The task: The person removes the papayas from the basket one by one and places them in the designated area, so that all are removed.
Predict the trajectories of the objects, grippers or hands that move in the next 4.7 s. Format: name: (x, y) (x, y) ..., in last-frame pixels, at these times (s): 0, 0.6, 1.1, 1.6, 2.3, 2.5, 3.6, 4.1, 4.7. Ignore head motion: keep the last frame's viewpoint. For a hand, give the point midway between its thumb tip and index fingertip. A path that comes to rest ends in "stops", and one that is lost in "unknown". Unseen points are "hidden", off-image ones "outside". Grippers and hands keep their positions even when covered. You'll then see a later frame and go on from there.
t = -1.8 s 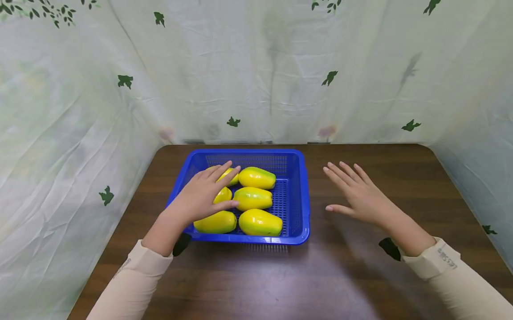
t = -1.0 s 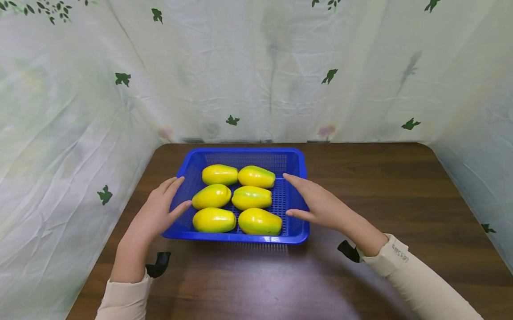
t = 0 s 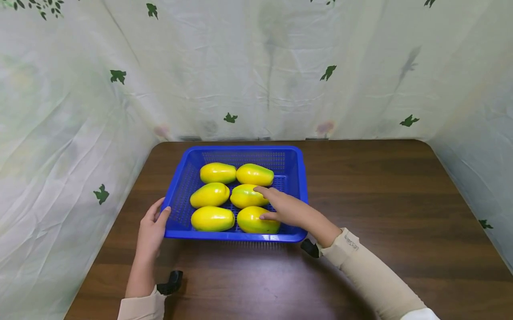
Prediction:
yellow-green papaya: (258, 220) (258, 220) (257, 219) (252, 211) (284, 183) (301, 174) (331, 184) (330, 183) (327, 183)
right hand: (249, 202) (249, 214) (249, 215) (248, 207) (285, 182) (303, 174) (327, 179) (329, 178) (331, 169)

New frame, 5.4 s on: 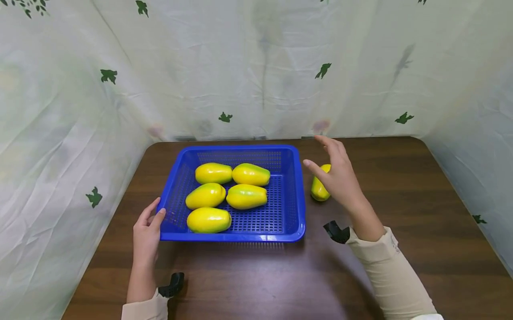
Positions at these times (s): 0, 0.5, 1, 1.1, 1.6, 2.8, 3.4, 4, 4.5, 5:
yellow-green papaya: (246, 196) (246, 196) (246, 196) (246, 196) (246, 196) (244, 197) (238, 182) (261, 159) (293, 153) (329, 160)
right hand: (303, 150) (260, 149) (235, 164) (233, 169) (232, 187) (237, 192) (235, 178) (260, 157) (295, 152) (331, 159)

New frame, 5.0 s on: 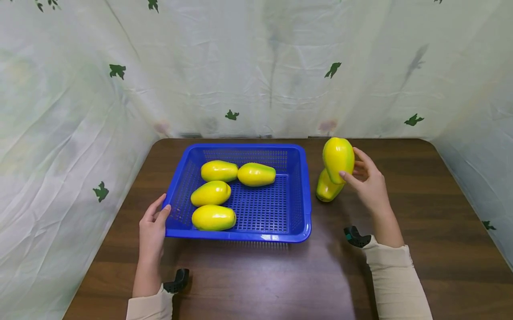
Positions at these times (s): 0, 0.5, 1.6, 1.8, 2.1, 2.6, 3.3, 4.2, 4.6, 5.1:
yellow-green papaya: (338, 160) (357, 174) (355, 186) stops
right hand: (340, 160) (357, 173) (355, 183) (356, 182) (360, 178) (362, 164) (328, 140) (253, 144) (246, 154) (244, 163)

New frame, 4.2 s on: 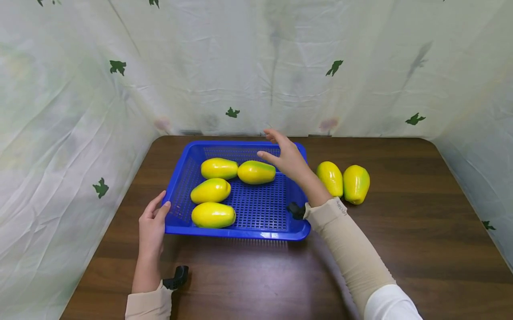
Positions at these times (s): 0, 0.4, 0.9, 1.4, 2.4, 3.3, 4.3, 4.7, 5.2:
yellow-green papaya: (256, 172) (256, 172) (256, 172) (256, 171) (255, 168) (257, 155) (303, 142) (332, 149) (366, 164)
right hand: (253, 141) (246, 152) (244, 160) (247, 168) (248, 165) (254, 152) (305, 142) (333, 151) (366, 166)

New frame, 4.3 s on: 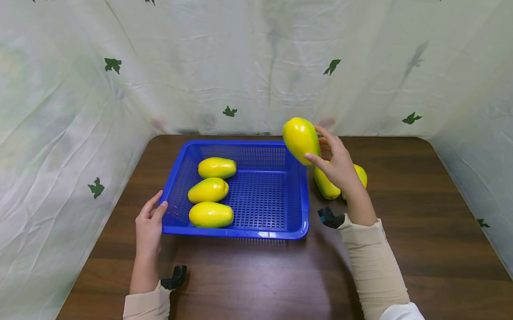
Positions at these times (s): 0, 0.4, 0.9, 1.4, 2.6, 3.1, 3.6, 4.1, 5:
yellow-green papaya: (301, 141) (330, 148) (364, 164) (382, 178) (379, 188) stops
right hand: (303, 141) (331, 150) (363, 165) (383, 180) (383, 185) (387, 172) (366, 149) (307, 136) (226, 168)

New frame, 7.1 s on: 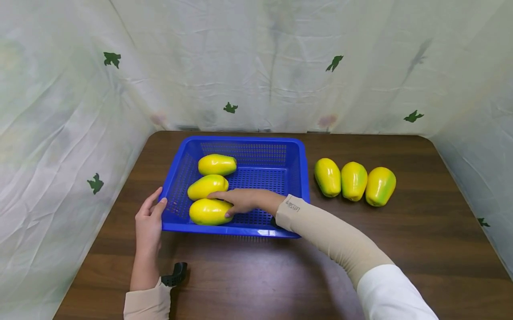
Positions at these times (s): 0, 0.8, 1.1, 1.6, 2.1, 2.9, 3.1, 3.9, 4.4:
yellow-green papaya: (212, 212) (213, 199) (214, 185) (237, 157) (274, 146) (320, 177) (325, 186) (326, 210) (326, 210)
right hand: (209, 206) (214, 192) (218, 180) (243, 157) (280, 151) (324, 184) (330, 193) (327, 212) (327, 212)

